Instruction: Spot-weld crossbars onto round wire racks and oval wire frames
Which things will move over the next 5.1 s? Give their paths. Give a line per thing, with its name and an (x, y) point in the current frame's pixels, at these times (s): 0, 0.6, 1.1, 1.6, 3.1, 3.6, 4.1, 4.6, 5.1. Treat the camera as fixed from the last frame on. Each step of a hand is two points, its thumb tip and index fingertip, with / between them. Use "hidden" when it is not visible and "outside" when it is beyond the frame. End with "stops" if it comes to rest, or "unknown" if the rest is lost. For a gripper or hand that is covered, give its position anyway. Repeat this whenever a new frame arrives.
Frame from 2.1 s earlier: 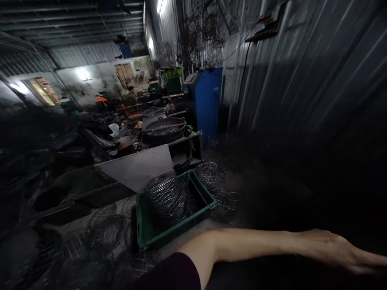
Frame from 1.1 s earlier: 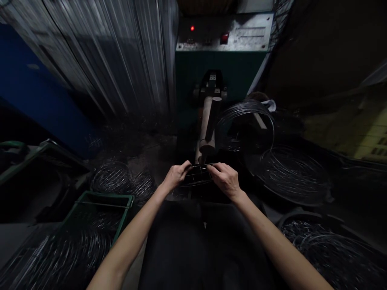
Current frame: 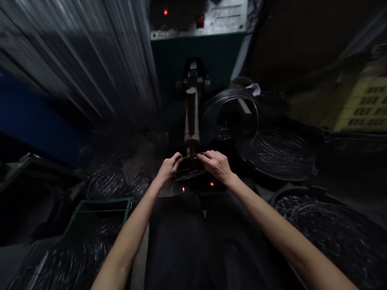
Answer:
oval wire frame with crossbars: (189, 168) (191, 169) (188, 183) (190, 180) (192, 171) (191, 168) (190, 167) (194, 167) (190, 171)
left hand: (182, 159)/(182, 161) (172, 161)/(172, 159) (185, 177)/(186, 170) (183, 177)/(185, 174) (187, 170)/(189, 165) (185, 164)/(187, 159) (186, 162)/(188, 157) (182, 163)/(183, 158) (186, 166)/(187, 161)
right hand: (203, 157)/(198, 156) (208, 164)/(205, 163) (198, 173)/(196, 163) (198, 175)/(196, 167) (199, 166)/(196, 162) (199, 160)/(196, 157) (198, 158)/(195, 156) (215, 162)/(213, 161) (197, 165)/(197, 159)

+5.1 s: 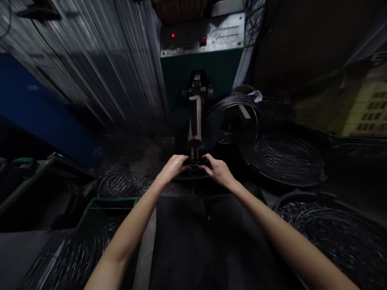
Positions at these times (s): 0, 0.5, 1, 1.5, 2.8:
right hand: (200, 165)/(200, 160) (201, 160)/(200, 157) (200, 158)/(199, 156) (220, 163)/(218, 163) (201, 163)/(203, 164)

